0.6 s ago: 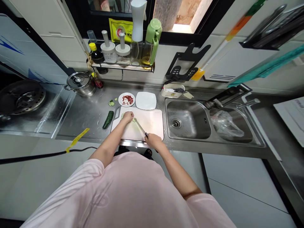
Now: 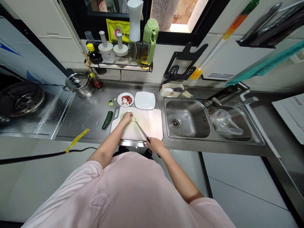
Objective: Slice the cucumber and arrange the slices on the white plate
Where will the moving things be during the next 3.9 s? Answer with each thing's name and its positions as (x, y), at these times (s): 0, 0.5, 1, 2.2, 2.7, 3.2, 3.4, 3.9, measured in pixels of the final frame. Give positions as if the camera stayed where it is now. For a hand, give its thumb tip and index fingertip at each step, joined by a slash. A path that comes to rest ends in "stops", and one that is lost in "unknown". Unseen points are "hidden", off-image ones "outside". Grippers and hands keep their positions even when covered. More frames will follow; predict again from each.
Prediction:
black-handled kitchen knife: (143, 132) (144, 133) (146, 131) (146, 131) (152, 127) (159, 127) stops
cucumber slice: (133, 119) (134, 119) (134, 120) (119, 127) hidden hidden hidden hidden
left hand: (131, 117)/(133, 117) (133, 121)/(134, 118) (133, 119)/(134, 118) (119, 128)/(118, 125) (119, 128)/(118, 125) (119, 128)/(118, 124) (120, 127)/(118, 123) (132, 117)/(131, 115)
right hand: (147, 141)/(150, 143) (147, 142)/(150, 145) (148, 140)/(151, 143) (149, 140)/(151, 143) (153, 135)/(155, 139) (159, 130)/(158, 135) (159, 131)/(161, 134) (159, 125)/(164, 127)

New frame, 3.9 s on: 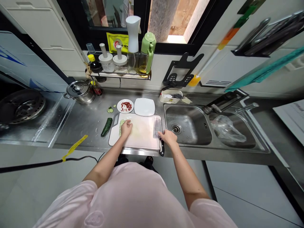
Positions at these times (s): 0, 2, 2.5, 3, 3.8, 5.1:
white square plate: (144, 107) (143, 118) (140, 126) (140, 129) stops
left hand: (131, 124)/(130, 121) (135, 124)/(131, 125) (132, 134)/(128, 135) (132, 138)/(128, 138) (129, 139)/(127, 140) (121, 135)/(121, 135)
right hand: (159, 132)/(163, 134) (153, 124)/(155, 124) (150, 135)/(152, 135) (150, 139)/(150, 138) unknown

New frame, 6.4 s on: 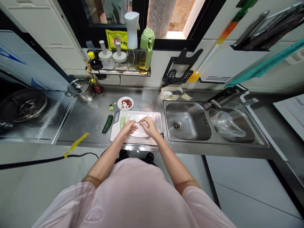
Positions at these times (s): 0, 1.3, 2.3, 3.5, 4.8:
left hand: (136, 120)/(136, 123) (139, 119)/(138, 116) stops

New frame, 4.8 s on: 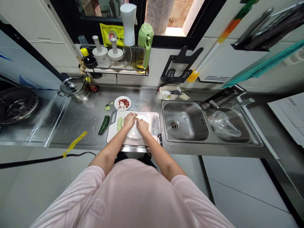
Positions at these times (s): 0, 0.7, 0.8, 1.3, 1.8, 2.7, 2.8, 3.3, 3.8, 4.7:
cucumber slice: hidden hidden hidden hidden hidden (119, 131) (119, 131) (119, 130) (124, 128) (132, 123)
left hand: (136, 118)/(137, 116) (136, 118)/(137, 116) (136, 118)/(137, 116) (137, 118)/(137, 116) (135, 124)/(136, 121) (118, 133)/(115, 132) (118, 133)/(116, 132) (119, 132)/(118, 132) (124, 129)/(121, 129) (131, 123)/(129, 121)
right hand: (138, 121)/(138, 120) (138, 122)/(138, 121) (138, 121)/(138, 121) (140, 125)/(139, 123) (141, 130)/(140, 128) (142, 135)/(140, 132) (142, 135)/(141, 132) (143, 135)/(141, 133) (143, 132)/(141, 130) (135, 122)/(135, 123)

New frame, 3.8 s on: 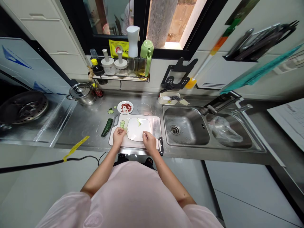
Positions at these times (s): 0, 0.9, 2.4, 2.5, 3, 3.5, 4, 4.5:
cucumber slice: (126, 130) (135, 125) (134, 121) (134, 120) (134, 120) (138, 121) stops
left hand: (126, 130)/(123, 130) (133, 124)/(132, 122) (136, 124)/(132, 117) (136, 124)/(132, 117) (136, 124)/(133, 116) (137, 122)/(135, 119) (137, 122)/(136, 122) (136, 123)/(136, 122)
right hand: (144, 134)/(143, 132) (138, 123)/(137, 125) (137, 122)/(138, 125) (137, 123)/(138, 125) (138, 123)/(138, 125) (140, 121)/(141, 123) stops

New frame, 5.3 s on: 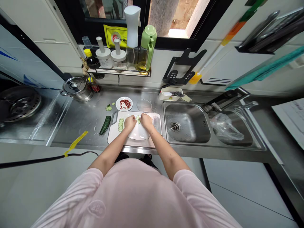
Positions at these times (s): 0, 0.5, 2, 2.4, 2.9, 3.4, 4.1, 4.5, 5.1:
left hand: (135, 120)/(135, 119) (136, 121)/(138, 119) (136, 123)/(139, 121) (136, 123)/(139, 121) (137, 122)/(139, 121) (134, 125)/(137, 123) (127, 131)/(130, 129) (123, 132)/(125, 129) (120, 131)/(117, 130)
right hand: (140, 118)/(142, 117) (142, 118)/(144, 118) (143, 119)/(144, 118) (143, 119)/(144, 118) (144, 118)/(145, 119) (144, 123)/(143, 123) (138, 131)/(137, 131) (141, 135)/(141, 136) (143, 136)/(142, 136)

